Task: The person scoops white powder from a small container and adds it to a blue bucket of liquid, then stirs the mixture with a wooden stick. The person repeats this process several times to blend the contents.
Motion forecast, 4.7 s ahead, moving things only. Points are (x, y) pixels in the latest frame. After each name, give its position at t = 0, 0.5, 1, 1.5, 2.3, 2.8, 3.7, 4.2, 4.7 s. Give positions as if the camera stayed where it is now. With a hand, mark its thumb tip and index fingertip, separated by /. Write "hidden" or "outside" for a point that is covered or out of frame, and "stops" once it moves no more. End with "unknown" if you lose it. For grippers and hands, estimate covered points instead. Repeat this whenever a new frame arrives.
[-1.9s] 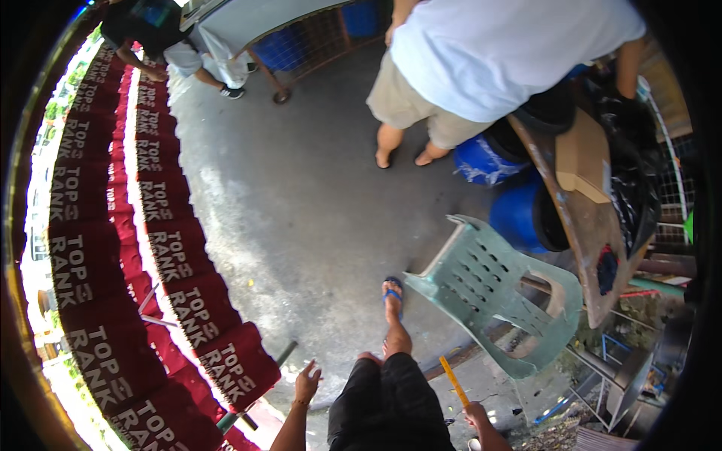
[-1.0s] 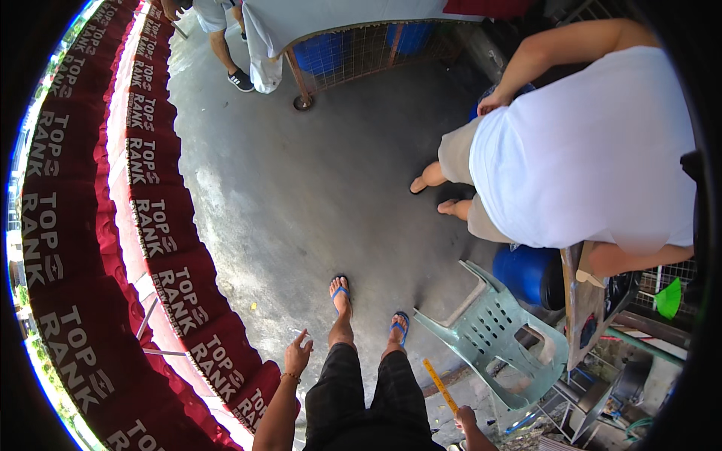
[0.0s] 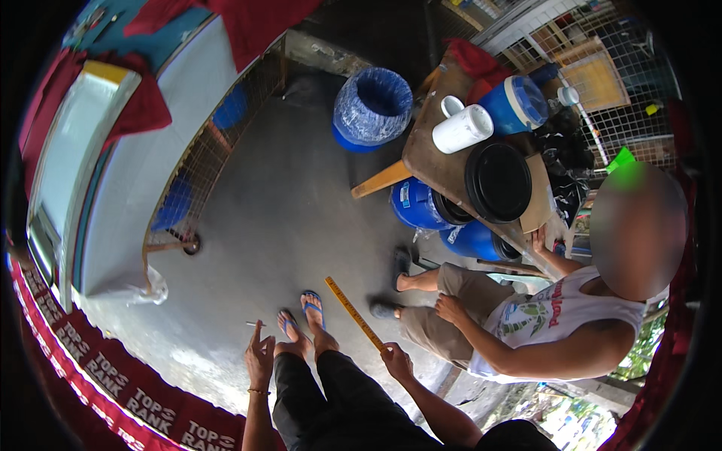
yellow wooden ruler stick: (358, 317) (359, 293) (348, 288) (342, 263) (383, 124) (376, 138) (375, 121) (375, 122) (374, 138)
white plastic jar: (463, 130) (463, 130) (463, 130) (469, 141) outside (334, 17) (354, 35) (363, 26) (355, 29)
white cigarette: (255, 324) (294, 173) (432, 103) (471, 128) outside (322, 3) (349, 23) (361, 13) (347, 18)
left hand: (272, 339)/(257, 320) (313, 227)/(301, 172) (430, 158)/(443, 99) (446, 168)/(480, 123) (373, 15)/outside (327, 34)/(324, 6) (338, 51)/(355, 22) (348, 41)/(364, 13) (341, 48)/(354, 17)
right hand: (380, 353)/(385, 346) (366, 338)/(372, 336) (341, 328)/(346, 331) (330, 309)/(338, 310) (384, 130)/(388, 129) (371, 133)/(375, 126) (370, 138)/(377, 140) stops

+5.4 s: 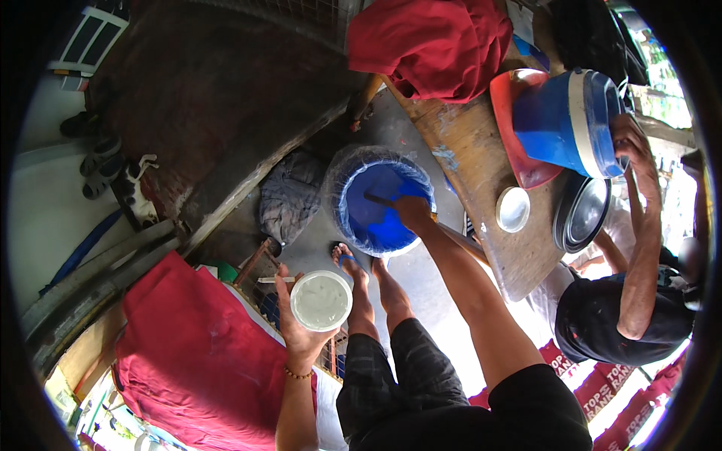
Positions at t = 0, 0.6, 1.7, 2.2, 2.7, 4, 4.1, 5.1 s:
yellow wooden ruler stick: (390, 203) (399, 224) (468, 296) (486, 292) (517, 292) (551, 314) (546, 305) (396, 203)
white plastic jar: (320, 300) (309, 270) (366, 227) (379, 234) (389, 234) (371, 217) (368, 217) (298, 282)
white cigarette: (274, 280) (268, 249) (349, 185) (359, 189) (362, 191) (329, 188) (326, 188) (252, 264)
left hand: (330, 316)/(281, 272) (327, 288)/(271, 245) (355, 245)/(360, 186) (369, 252)/(371, 188) (380, 256)/(373, 189) (375, 243)/(340, 185) (371, 242)/(335, 184) (327, 297)/(253, 258)
right hand: (400, 209)/(399, 210) (423, 248)/(422, 237) (514, 352)/(520, 337) (550, 335)/(552, 322) (561, 319)/(559, 302) (608, 342)/(606, 329) (609, 343)/(609, 329) (384, 202)/(382, 203)

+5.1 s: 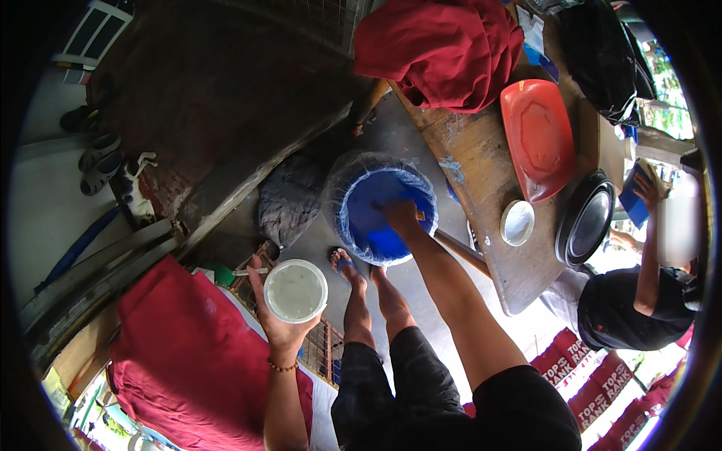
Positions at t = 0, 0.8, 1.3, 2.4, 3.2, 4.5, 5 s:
yellow wooden ruler stick: (397, 210) (408, 235) (440, 286) (504, 317) (577, 356) (376, 247) (345, 243)
white plastic jar: (296, 291) (302, 262) (335, 232) (390, 244) (388, 219) (443, 157) (399, 122)
white cigarette: (249, 272) (259, 241) (307, 195) (367, 197) (350, 168) (495, 85) (444, 63)
left hand: (325, 307)/(250, 265) (318, 283)/(266, 235) (330, 256)/(317, 194) (376, 265)/(380, 198) (378, 253)/(369, 165) (376, 196)/(518, 97) (344, 131)/(475, 79)
right hand: (385, 209)/(383, 209) (430, 264)/(429, 256) (470, 348)/(477, 331) (544, 342)/(542, 330) (610, 389)/(612, 385) (369, 256)/(363, 256) (348, 221)/(345, 222)

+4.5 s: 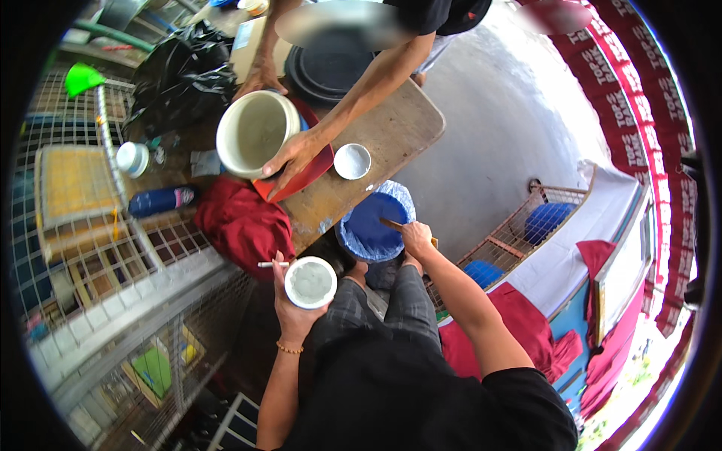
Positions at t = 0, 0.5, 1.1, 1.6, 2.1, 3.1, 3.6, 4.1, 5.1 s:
yellow wooden ruler stick: (400, 228) (407, 238) (386, 229) (384, 228) (440, 245) (498, 293) (494, 303) (502, 321) (410, 225)
white plastic jar: (310, 283) (303, 287) (305, 294) (311, 289) (345, 267) (401, 252) (404, 250) (400, 240) (317, 271)
white cigarette: (271, 264) (269, 266) (273, 275) (281, 266) (322, 240) (387, 216) (384, 215) (374, 207) (283, 248)
left hand: (334, 298)/(272, 261) (313, 301)/(271, 261) (291, 300)/(274, 272) (321, 306)/(285, 261) (345, 286)/(327, 237) (395, 272)/(391, 217) (398, 271)/(389, 215) (398, 259)/(380, 207) (336, 290)/(282, 244)
right hand: (407, 234)/(408, 237) (390, 237)/(391, 238) (386, 230)/(387, 233) (395, 229)/(397, 232) (472, 265)/(468, 252) (565, 330)/(564, 316) (534, 330)/(529, 315) (547, 363)/(546, 350) (405, 232)/(407, 233)

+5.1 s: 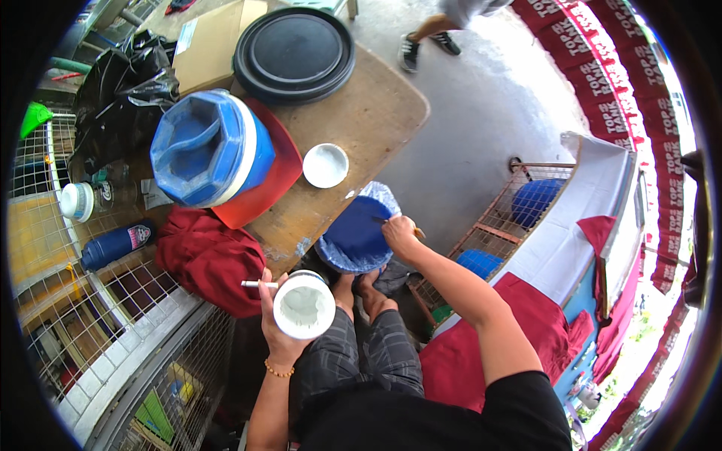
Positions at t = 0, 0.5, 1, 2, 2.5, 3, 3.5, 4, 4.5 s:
yellow wooden ruler stick: (396, 227) (381, 231) (371, 237) (395, 238) (355, 241) (358, 239) (384, 247) (434, 267) (477, 298)
white plastic jar: (303, 306) (289, 327) (291, 318) (324, 312) (304, 326) (304, 324) (320, 310) (345, 277) (360, 273)
white cigarette: (258, 284) (242, 315) (248, 299) (287, 287) (262, 309) (262, 304) (286, 284) (317, 254) (336, 247)
left hand: (329, 322)/(256, 281) (282, 327)/(240, 301) (307, 330)/(247, 296) (339, 331)/(288, 285) (288, 330)/(262, 304) (310, 333)/(265, 301) (334, 330)/(290, 282) (347, 297)/(322, 251) (360, 291)/(340, 244)
right hand: (392, 235)/(394, 236) (368, 236)/(369, 237) (381, 238)/(382, 240) (407, 246)/(407, 246) (358, 239)/(358, 240) (366, 245)/(368, 245) (401, 267)/(400, 258) (480, 302)/(477, 286) (547, 322)/(542, 308)

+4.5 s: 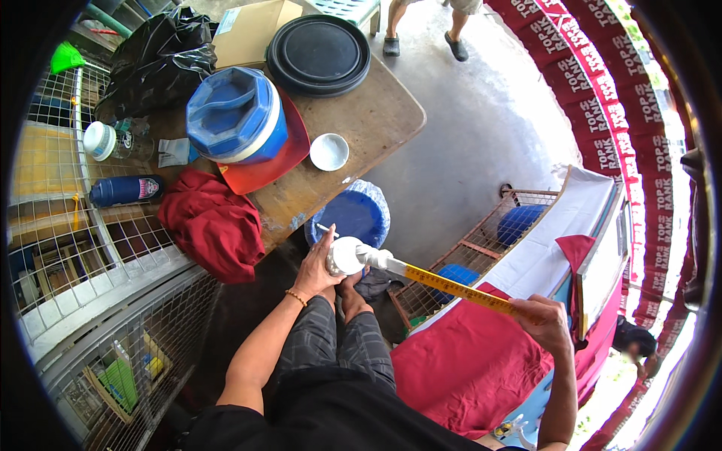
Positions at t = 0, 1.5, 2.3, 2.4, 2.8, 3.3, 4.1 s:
yellow wooden ruler stick: (451, 288) (485, 307) (378, 226) (375, 224) (373, 232) (362, 235) (405, 241)
white plastic jar: (345, 257) (363, 247) (280, 295) (273, 301) (265, 303) (264, 305) (300, 282)
white cigarette: (326, 230) (335, 219) (244, 271) (235, 281) (225, 287) (226, 286) (271, 256)
left hand: (342, 276)/(331, 226) (365, 268)/(338, 216) (300, 313)/(244, 267) (297, 321)/(235, 276) (259, 310)/(222, 281) (258, 308)/(224, 279) (308, 302)/(275, 252)
right hand: (517, 317)/(513, 302) (545, 340)/(542, 326) (373, 231)/(375, 232) (369, 230)/(372, 229) (360, 236)/(362, 238) (359, 233)/(359, 236) (434, 252)/(427, 244)

